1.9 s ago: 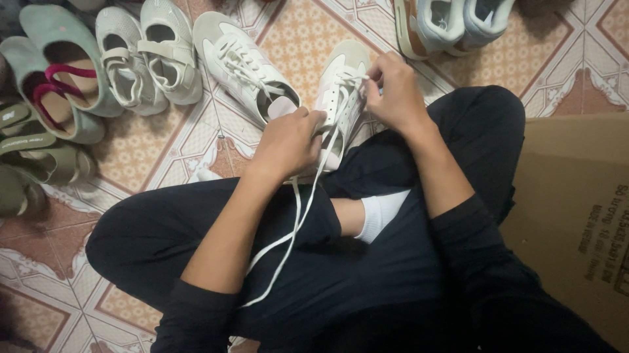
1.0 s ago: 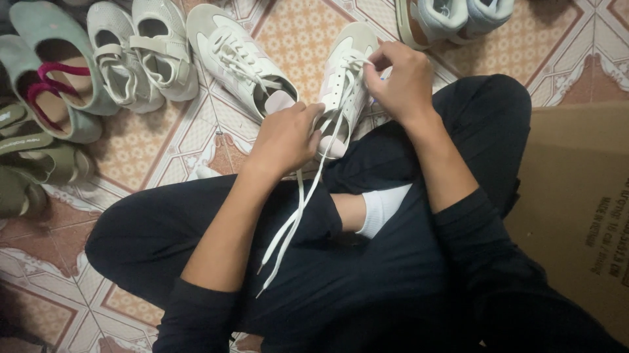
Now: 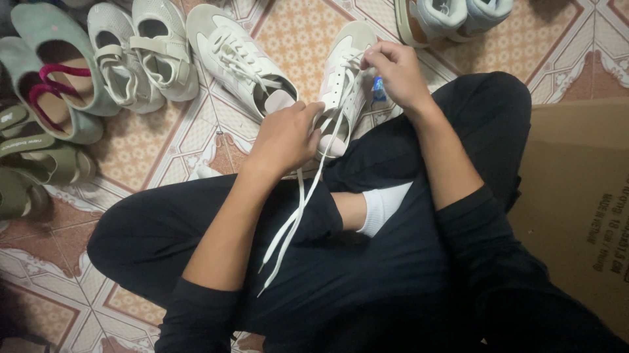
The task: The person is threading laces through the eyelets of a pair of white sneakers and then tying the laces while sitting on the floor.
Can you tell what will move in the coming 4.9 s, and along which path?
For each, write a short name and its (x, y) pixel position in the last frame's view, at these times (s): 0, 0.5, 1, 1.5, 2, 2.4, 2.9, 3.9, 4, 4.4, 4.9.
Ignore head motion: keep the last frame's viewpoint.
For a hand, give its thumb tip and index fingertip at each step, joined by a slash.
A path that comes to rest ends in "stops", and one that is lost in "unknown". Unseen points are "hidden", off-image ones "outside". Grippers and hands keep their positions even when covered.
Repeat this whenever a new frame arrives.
white shoelace: (343, 103) (343, 102) (342, 102) (343, 104) (343, 101) (343, 101) (349, 96) (346, 80) (347, 80) (348, 75) (352, 66)
right hand: (369, 55)/(361, 66) (376, 80)/(369, 69) (369, 73)/(364, 66) (375, 50)/(374, 44) (372, 81)/(372, 72) (378, 72)/(386, 71) (408, 43)/(414, 46) (383, 87)/(370, 75) (382, 86)/(368, 76) (374, 82)/(366, 71) (391, 43)/(391, 36)

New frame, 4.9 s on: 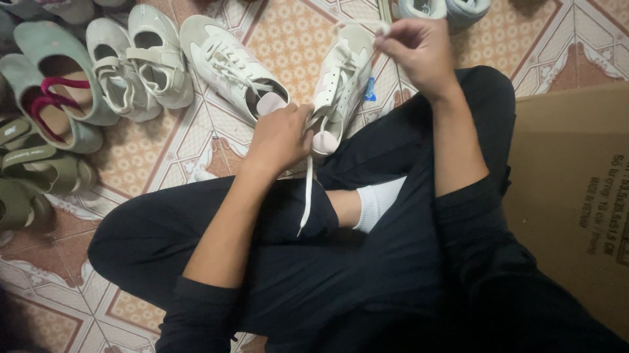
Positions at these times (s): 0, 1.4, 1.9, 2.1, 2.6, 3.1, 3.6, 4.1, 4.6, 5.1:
white sneaker with beige toe: (341, 90) (350, 100) (351, 103) (352, 112) (334, 111) (335, 111) (337, 96) (332, 98) (335, 96) (331, 88)
white shoelace: (344, 69) hidden (435, 151) (414, 166) (388, 146) (397, 147) (399, 145) (397, 142) (397, 137) (394, 132)
left hand: (308, 132)/(306, 112) (304, 133)/(307, 113) (305, 136)/(314, 113) (309, 134)/(319, 116) (312, 117)/(314, 109) (313, 108)/(313, 103) (309, 108)/(308, 105) (307, 109)/(308, 105) (309, 111)/(310, 106) (308, 111)/(305, 108)

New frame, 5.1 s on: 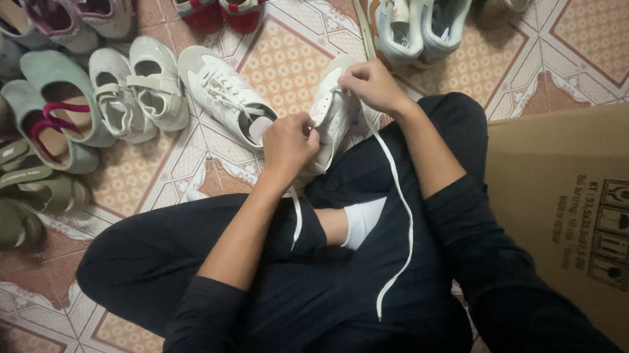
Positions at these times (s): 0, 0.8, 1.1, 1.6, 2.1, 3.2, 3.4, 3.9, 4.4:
white shoelace: (387, 154) (385, 152) (385, 152) (384, 152) (381, 148) (385, 158) (381, 152) (377, 147) (370, 133)
right hand: (343, 82)/(348, 94) (356, 58)/(357, 80) (340, 84)/(344, 100) (352, 61)/(349, 72) (371, 76)/(374, 88) (329, 86)/(334, 92) (344, 61)/(340, 71) (373, 36)/(369, 46) (451, 9)/(445, 19)

